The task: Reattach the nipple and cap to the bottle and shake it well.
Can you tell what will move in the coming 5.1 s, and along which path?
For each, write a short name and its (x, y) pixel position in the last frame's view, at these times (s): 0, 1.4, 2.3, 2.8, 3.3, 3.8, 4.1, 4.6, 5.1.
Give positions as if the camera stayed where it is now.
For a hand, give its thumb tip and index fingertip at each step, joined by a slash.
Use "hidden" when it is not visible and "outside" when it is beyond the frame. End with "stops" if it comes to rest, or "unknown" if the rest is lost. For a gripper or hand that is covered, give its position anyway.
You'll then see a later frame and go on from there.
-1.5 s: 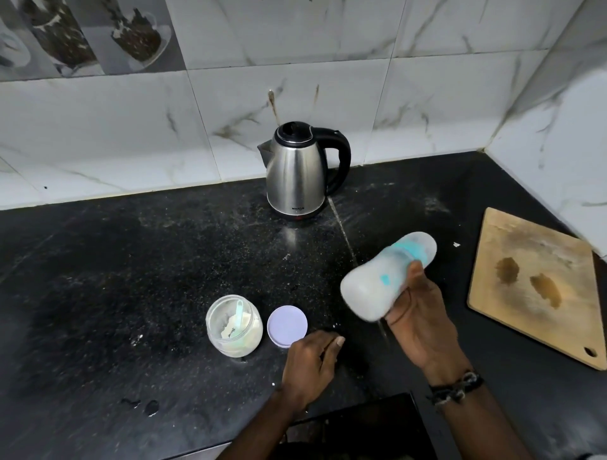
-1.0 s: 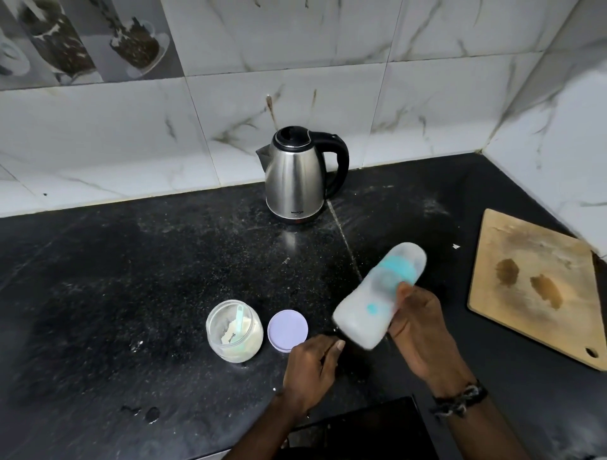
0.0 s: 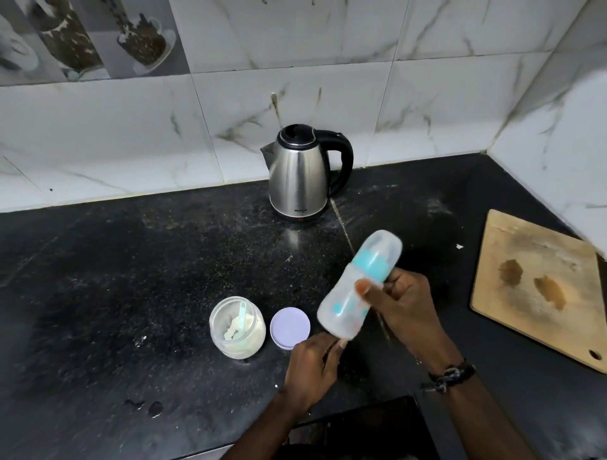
baby bottle with turquoise collar and clear cap: (359, 285) (391, 278) (379, 286) (400, 285) (370, 296) (390, 283) (394, 282) (374, 296) (360, 251)
right hand: (368, 285)/(353, 276) (407, 276)/(380, 269) (382, 284)/(369, 283) (421, 286)/(388, 274) (363, 293)/(364, 286) (395, 277)/(381, 279) (415, 283)/(388, 272) (374, 300)/(371, 289) (347, 263)/(358, 246)

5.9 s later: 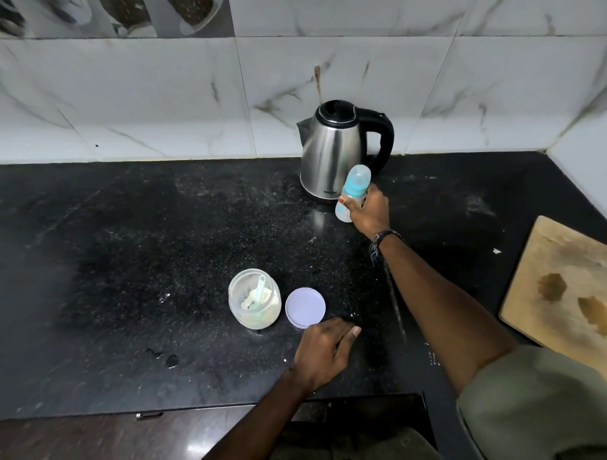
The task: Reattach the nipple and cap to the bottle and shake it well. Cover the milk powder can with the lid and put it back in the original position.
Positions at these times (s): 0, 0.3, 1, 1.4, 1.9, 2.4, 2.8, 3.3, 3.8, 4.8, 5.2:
clear milk powder jar: (254, 299) (254, 299) (254, 299) (254, 299) (254, 299) (253, 298) (280, 301) (304, 314) (312, 320) (304, 325) (301, 323)
round lavender lid: (305, 307) (305, 307) (305, 307) (305, 307) (307, 296) (303, 263) (303, 274) (311, 298) (314, 312) (305, 321) (303, 314)
left hand: (353, 322)/(350, 335) (352, 322)/(350, 333) (349, 320)/(348, 337) (310, 323)/(315, 339) (255, 321)/(229, 323) (290, 322)/(230, 279) (303, 319)/(261, 277) (327, 332)/(290, 277) (335, 341)/(296, 289) (329, 344)/(289, 292) (324, 343)/(285, 290)
right hand: (340, 200)/(358, 190) (331, 210)/(351, 195) (365, 235)/(362, 234) (299, 307)/(309, 277) (292, 309)/(298, 265) (297, 275)/(316, 266) (301, 296)/(297, 249) (319, 323)/(283, 273) (285, 315)/(326, 285) (279, 305)/(328, 298) (299, 339)/(281, 278)

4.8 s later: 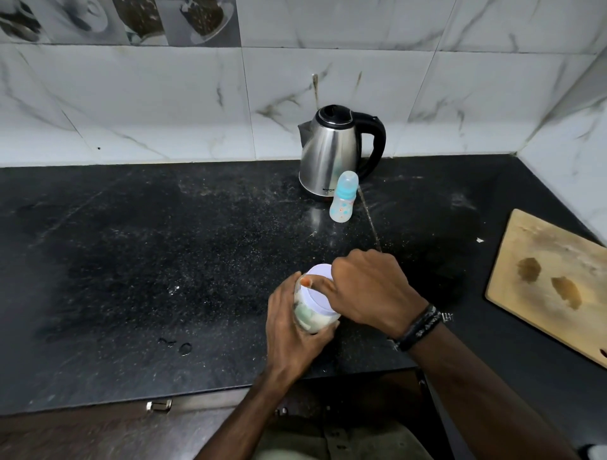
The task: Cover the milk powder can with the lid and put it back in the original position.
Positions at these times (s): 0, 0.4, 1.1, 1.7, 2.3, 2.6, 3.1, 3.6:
clear milk powder jar: (316, 304) (313, 302) (305, 302) (305, 298) (305, 278) (305, 232) (307, 203) (312, 200)
round lavender lid: (324, 288) (320, 286) (309, 286) (309, 281) (309, 262) (306, 216) (308, 189) (313, 187)
left hand: (340, 319)/(300, 275) (336, 317)/(297, 273) (327, 319)/(286, 278) (330, 314)/(285, 274) (329, 291)/(290, 256) (331, 247)/(288, 216) (326, 220)/(290, 190) (330, 218)/(299, 187)
right hand: (300, 276)/(340, 273) (316, 311)/(297, 257) (293, 308)/(311, 271) (290, 297)/(311, 265) (317, 252)/(323, 242) (341, 242)/(341, 243) stops

